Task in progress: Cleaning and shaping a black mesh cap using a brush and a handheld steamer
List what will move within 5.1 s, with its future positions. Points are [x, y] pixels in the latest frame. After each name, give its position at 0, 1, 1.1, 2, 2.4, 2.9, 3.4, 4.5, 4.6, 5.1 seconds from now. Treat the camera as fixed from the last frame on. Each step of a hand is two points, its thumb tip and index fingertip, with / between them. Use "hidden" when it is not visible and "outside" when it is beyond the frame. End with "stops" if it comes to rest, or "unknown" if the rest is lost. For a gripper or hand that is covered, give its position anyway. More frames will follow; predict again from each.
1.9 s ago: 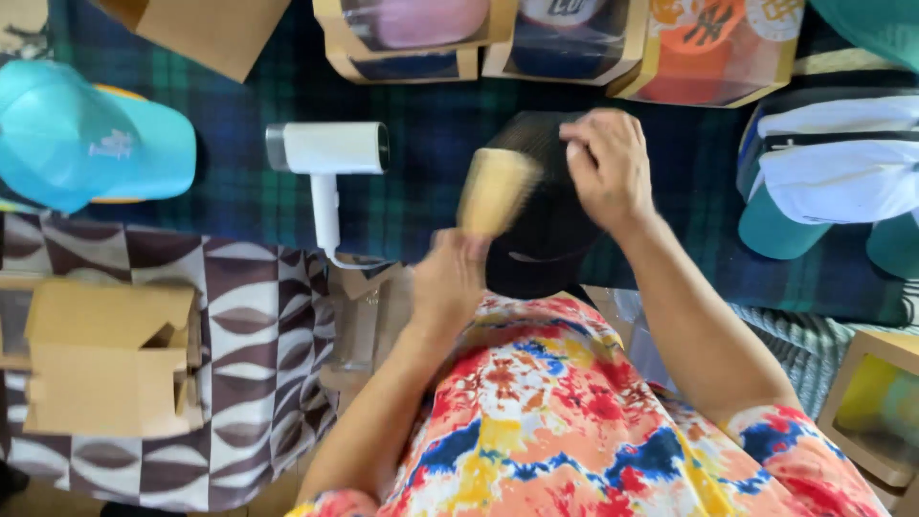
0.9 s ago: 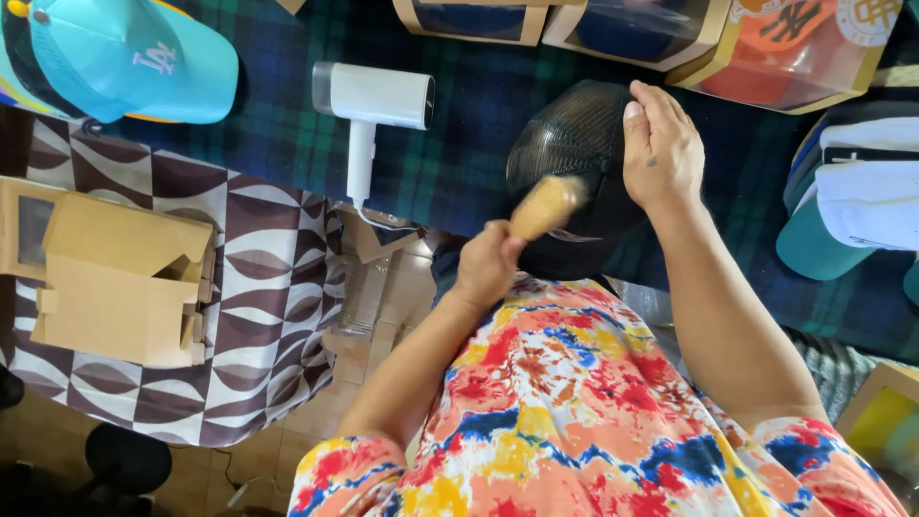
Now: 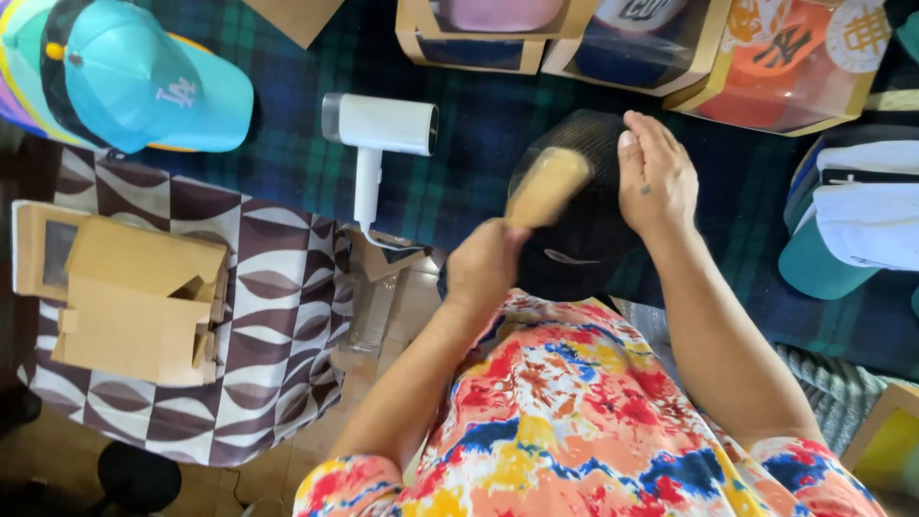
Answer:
wooden brush: [544, 191] [482, 195] [487, 163] [491, 173] [494, 163] [495, 148] [553, 171] [664, 226] [667, 242] [591, 260]
black mesh cap: [574, 204] [579, 198] [587, 195] [589, 192] [585, 197] [591, 190] [601, 187] [573, 203] [571, 209] [579, 204]
left hand: [523, 236]/[504, 246] [472, 199]/[461, 221] [480, 201]/[468, 219] [477, 210]/[471, 219] [482, 169]/[476, 173] [474, 177]/[462, 202] [561, 223]/[557, 210] [515, 246]/[502, 241] stops
right hand: [624, 134]/[626, 112] [589, 225]/[591, 212] [591, 225]/[591, 211] [592, 223]/[591, 208] [593, 224]/[591, 210] [589, 222]/[593, 207] [601, 235]/[596, 194] [657, 270]/[643, 272] [649, 284]/[643, 287] [612, 301]/[620, 301]

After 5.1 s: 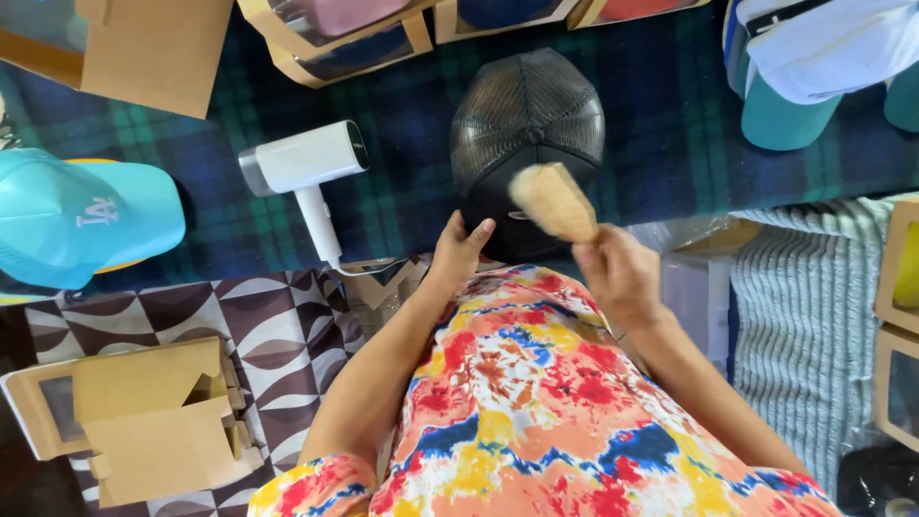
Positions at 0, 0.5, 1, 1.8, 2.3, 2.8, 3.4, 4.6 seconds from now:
wooden brush: [557, 204] [499, 227] [638, 228] [536, 238] [491, 225] [628, 196] [662, 176] [560, 195]
left hand: [482, 221]/[476, 218] [448, 217]/[483, 228] [471, 216]/[484, 221] [468, 214]/[478, 218] [440, 216]/[481, 231] [476, 225]/[481, 227] [476, 227]/[462, 244] [482, 239]/[482, 236]
right hand: [593, 235]/[601, 232] [529, 261]/[539, 248] [652, 254]/[673, 265] [571, 250]/[589, 249] [532, 255]/[542, 246] [654, 224]/[673, 221] [681, 208]/[706, 212] [600, 209]/[622, 210]

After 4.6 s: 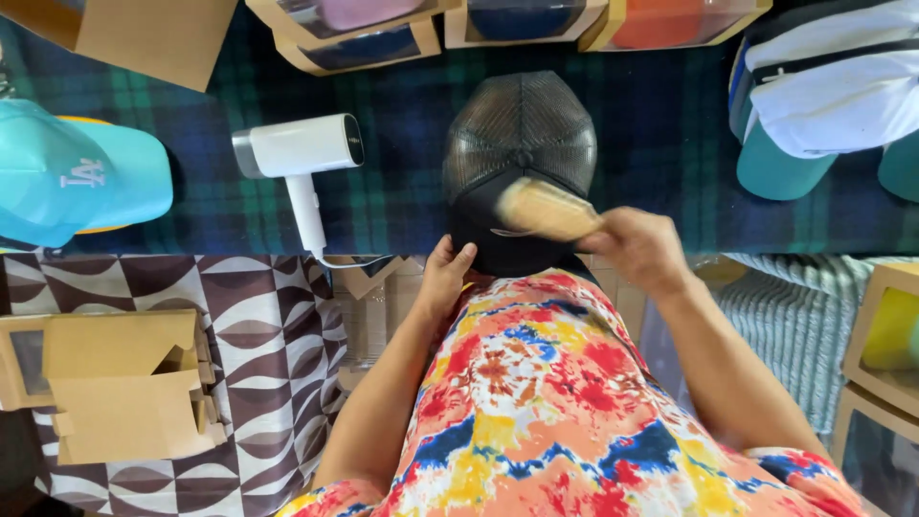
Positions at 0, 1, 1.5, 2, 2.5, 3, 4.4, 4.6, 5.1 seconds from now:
wooden brush: [550, 211] [604, 214] [473, 270] [510, 264] [505, 266] [538, 197] [558, 114] [569, 75] [533, 126]
black mesh cap: [518, 171] [519, 161] [523, 156] [523, 161] [527, 157] [520, 168] [519, 150] stops
left hand: [470, 242]/[470, 239] [469, 237]/[467, 238] [407, 237]/[455, 249] [463, 229]/[473, 238] [465, 234]/[469, 241] [460, 234]/[468, 244] [551, 214]/[552, 185] stops
right hand: [587, 231]/[608, 234] [623, 239]/[635, 235] [510, 280]/[529, 273] [562, 272]/[564, 263] [557, 268]/[570, 260] [585, 212]/[610, 211] [614, 147]/[607, 127] [613, 120]/[605, 100] [595, 153]/[582, 131]

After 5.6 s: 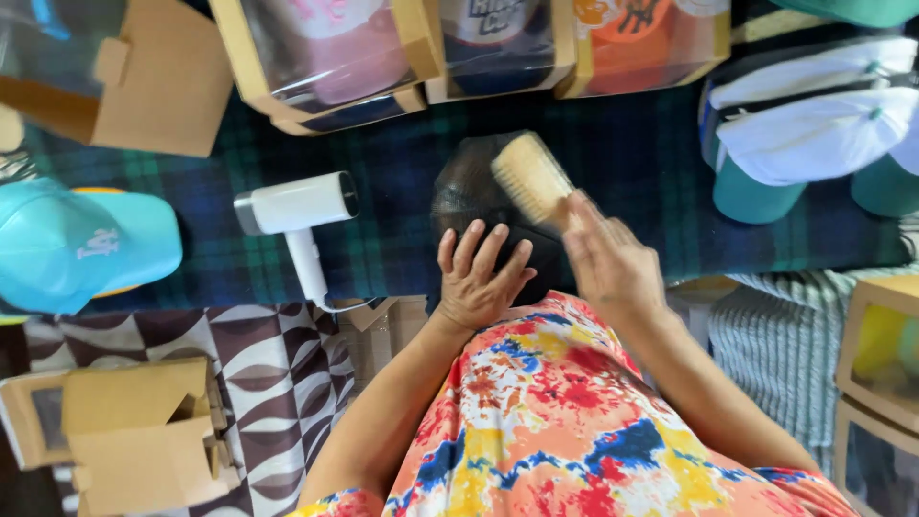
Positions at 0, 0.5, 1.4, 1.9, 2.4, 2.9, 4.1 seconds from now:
wooden brush: [536, 180] [584, 223] [521, 231] [588, 218] [591, 181] [549, 161] [488, 121]
left hand: [533, 269]/[530, 246] [531, 271]/[529, 245] [529, 275]/[528, 251] [529, 273]/[530, 246] [529, 273]/[529, 248] [531, 274]/[531, 249] [471, 132]/[465, 134]
right hand: [577, 226]/[581, 196] [591, 263]/[587, 244] [568, 267]/[566, 238] [607, 251]/[602, 235] [608, 228]/[607, 205] [582, 203]/[575, 179] [507, 248]/[506, 230]

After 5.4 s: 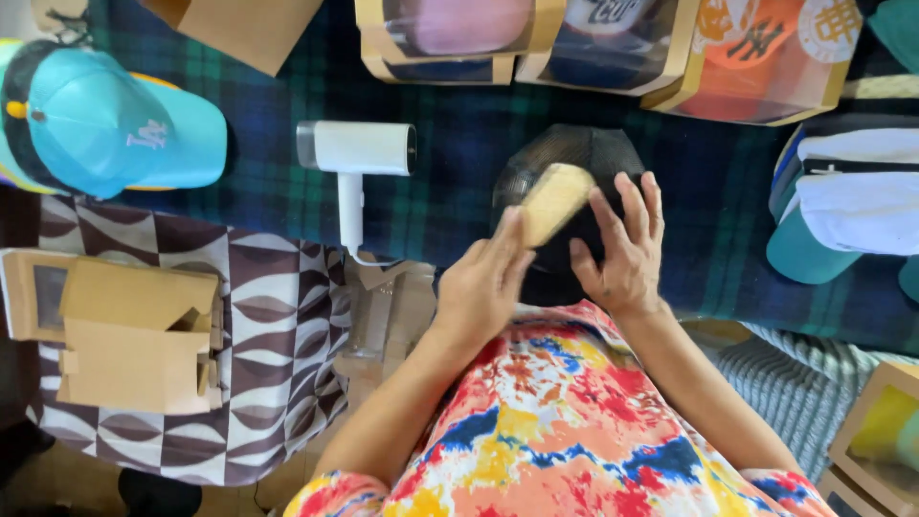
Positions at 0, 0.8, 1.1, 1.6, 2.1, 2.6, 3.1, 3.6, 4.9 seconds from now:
wooden brush: [551, 205] [515, 162] [594, 184] [536, 122] [565, 123] [571, 167] [505, 197] [532, 156] [577, 186]
left hand: [519, 251]/[507, 212] [485, 213]/[489, 177] [545, 221]/[560, 185] [502, 156]/[506, 126] [519, 165]/[531, 133] [528, 229]/[532, 192] [497, 257]/[485, 217] [501, 219]/[506, 182] [585, 256]/[577, 235]
right hand: [573, 239]/[596, 196] [572, 240]/[604, 209] [569, 238]/[605, 213] [573, 240]/[606, 216] [573, 238]/[604, 214] [573, 240]/[606, 212] [576, 239]/[606, 214] [575, 238]/[606, 213] [610, 252]/[612, 207]

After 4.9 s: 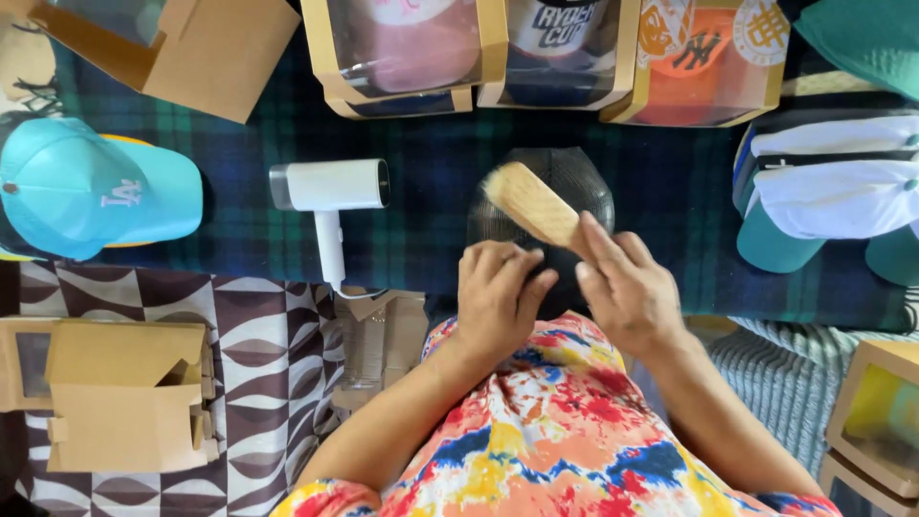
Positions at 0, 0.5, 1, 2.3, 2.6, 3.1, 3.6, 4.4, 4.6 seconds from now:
wooden brush: [537, 207] [535, 197] [584, 185] [552, 268] [633, 244] [509, 290] [564, 311] [574, 310] [552, 295]
left hand: [553, 273]/[543, 254] [563, 291]/[572, 280] [569, 293]/[578, 281] [495, 280]/[481, 265] [484, 275]/[477, 264] [479, 276]/[483, 278] [475, 270]/[482, 279] [487, 277]/[490, 279] [490, 280]/[489, 280]
right hand: [577, 267]/[572, 224] [591, 200]/[583, 180] [627, 219]/[629, 192] [592, 309]/[594, 303] [637, 286]/[640, 283] [545, 337]/[558, 325] [595, 335]/[609, 327] [613, 330]/[623, 323] [605, 304]/[603, 302]

